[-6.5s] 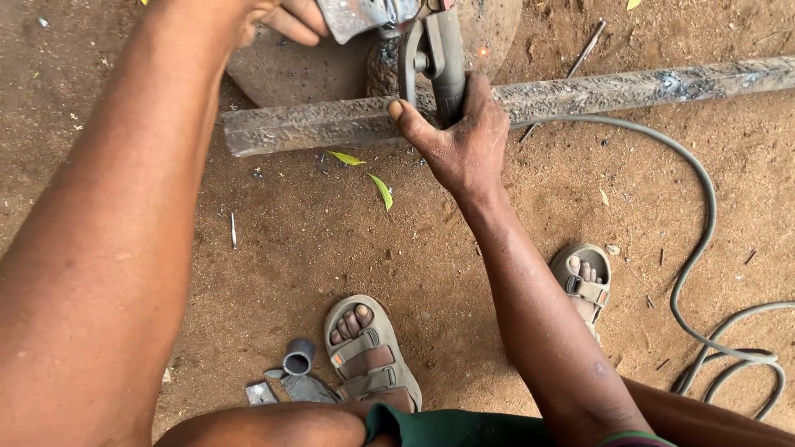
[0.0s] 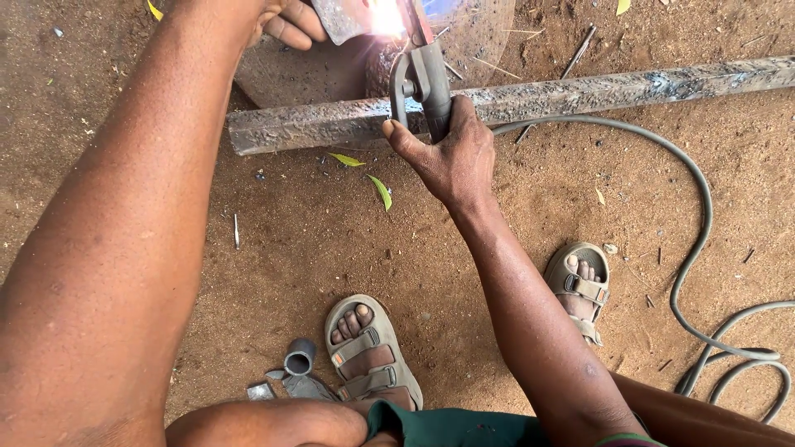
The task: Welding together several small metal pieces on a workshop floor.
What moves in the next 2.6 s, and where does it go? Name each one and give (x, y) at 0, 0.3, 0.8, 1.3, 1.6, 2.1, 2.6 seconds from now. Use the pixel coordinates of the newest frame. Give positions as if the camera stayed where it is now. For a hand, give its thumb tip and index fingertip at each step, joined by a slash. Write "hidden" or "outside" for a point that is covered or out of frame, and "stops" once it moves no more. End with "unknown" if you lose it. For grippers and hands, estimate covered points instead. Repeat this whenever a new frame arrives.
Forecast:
black welding electrode holder: (429, 75) (453, 71) (479, 66) (483, 32) (459, 24) (451, 24) (445, 30)
axe head with pipe socket: (358, 17) (362, 3) outside outside outside outside outside
right hand: (391, 128)/(438, 123) (409, 118)/(453, 122) (438, 98)/(473, 94) (440, 80)/(466, 74) (414, 83)/(460, 93) (406, 80)/(454, 87) (402, 79)/(446, 85)

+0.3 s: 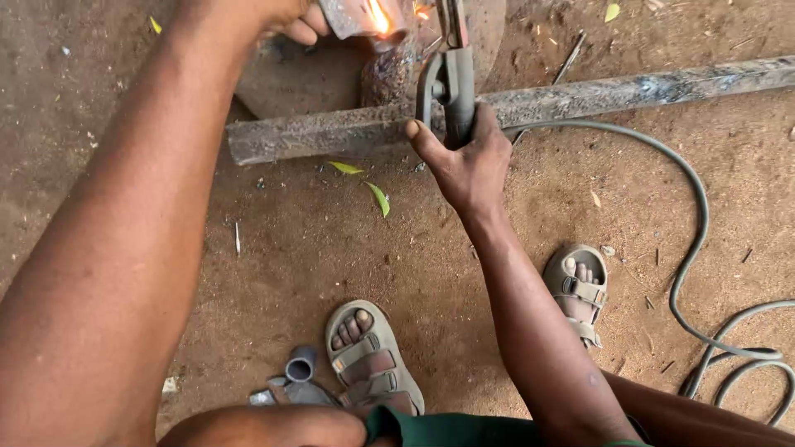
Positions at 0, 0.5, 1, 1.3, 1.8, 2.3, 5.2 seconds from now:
black welding electrode holder: (455, 81) (480, 76) (484, 44) (460, 36) (452, 36) (447, 41) hidden
axe head with pipe socket: (366, 17) outside outside outside outside outside outside
left hand: outside/(321, 13) outside outside outside outside outside (311, 373)/(292, 372)
right hand: (412, 127)/(455, 131) (440, 107)/(475, 103) (442, 91)/(468, 84) (417, 94)/(462, 102) (409, 91)/(457, 97) (405, 89)/(448, 95) unknown

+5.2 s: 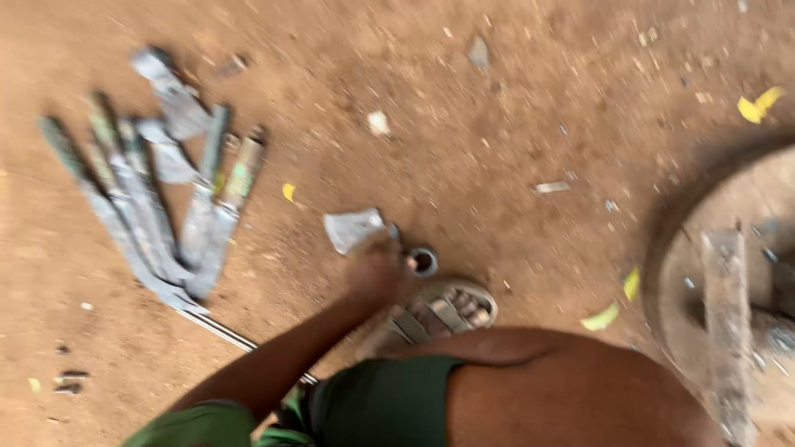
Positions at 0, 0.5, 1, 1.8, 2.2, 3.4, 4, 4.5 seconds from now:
short steel pipe piece: (421, 262) (459, 291) outside outside outside outside outside outside
left hand: (405, 266)/(396, 244) (458, 296)/(450, 270) outside outside outside outside outside outside

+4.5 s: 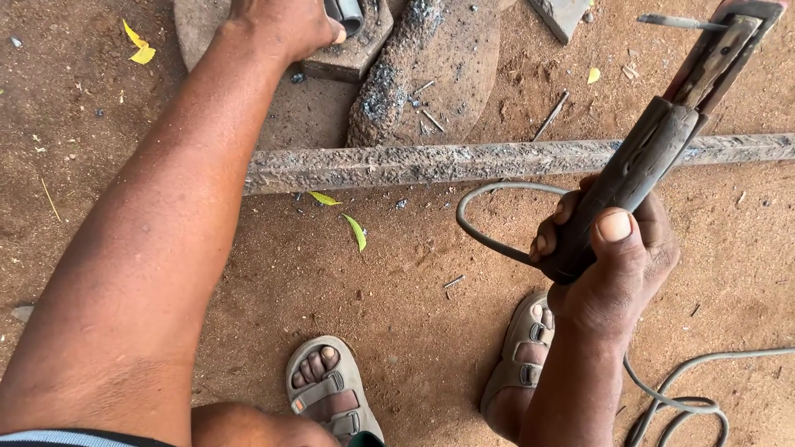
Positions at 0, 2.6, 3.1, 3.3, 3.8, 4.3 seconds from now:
black welding electrode holder: (658, 137) hidden hidden (582, 206) (552, 183) (524, 157)
short steel pipe piece: (345, 14) (414, 119) stops
flat steel axe blade: hidden hidden (149, 322) (217, 249) (326, 133) (340, 99)
left hand: (342, 33)/(316, 10) outside outside/(37, 441) (150, 364)/(153, 313) (309, 132)/(309, 150) (348, 83)/(346, 114)

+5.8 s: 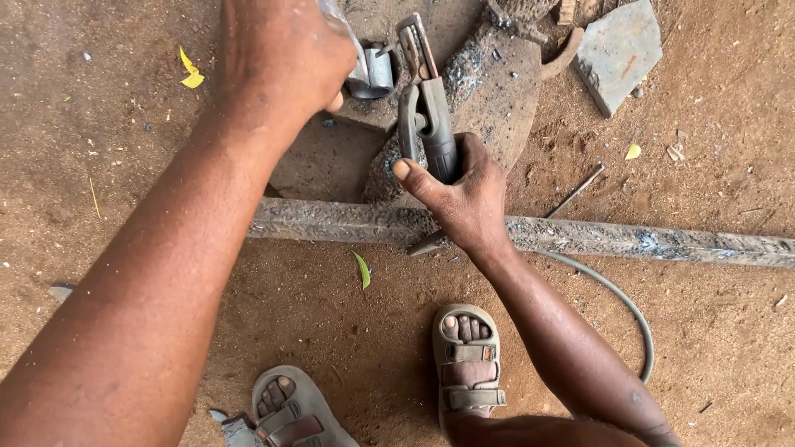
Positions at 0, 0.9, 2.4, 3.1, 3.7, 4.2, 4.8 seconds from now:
flat steel axe blade: (345, 37) (352, 38) (356, 21) stops
left hand: (328, 18)/(325, 29) (337, 24)/(336, 39) (352, 34)/(343, 33) (351, 37)/(342, 34) (350, 39)/(342, 38) (352, 35)/(343, 35) (353, 38)/(343, 31)
right hand: (398, 169)/(439, 166) (396, 162)/(441, 157) (389, 163)/(442, 156) (390, 163)/(442, 153) stops

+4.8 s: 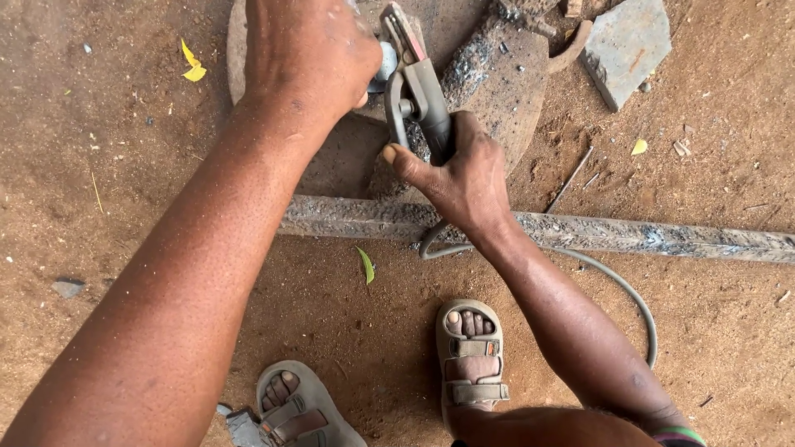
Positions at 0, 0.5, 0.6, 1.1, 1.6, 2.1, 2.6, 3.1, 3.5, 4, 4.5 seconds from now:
black welding electrode holder: (420, 84) (441, 76) (430, 92) (453, 82) (444, 83) (421, 81) (416, 81) stops
flat steel axe blade: (353, 10) (347, 10) (346, 10) (342, 10) (338, 9) (351, 11) (368, 15) stops
left hand: (352, 29)/(342, 22) (349, 27)/(343, 29) (346, 26)/(338, 27) (339, 24)/(332, 21) (341, 18)/(336, 17) (350, 15)/(344, 30) (356, 20)/(349, 29) (353, 25)/(348, 38) (352, 19)/(349, 20) stops
right hand: (393, 157)/(444, 144) (403, 151)/(453, 141) (410, 153)/(458, 145) (426, 144)/(474, 146) (420, 141)/(460, 148) (398, 143)/(440, 149) (391, 145)/(435, 148) (389, 145)/(436, 146) stops

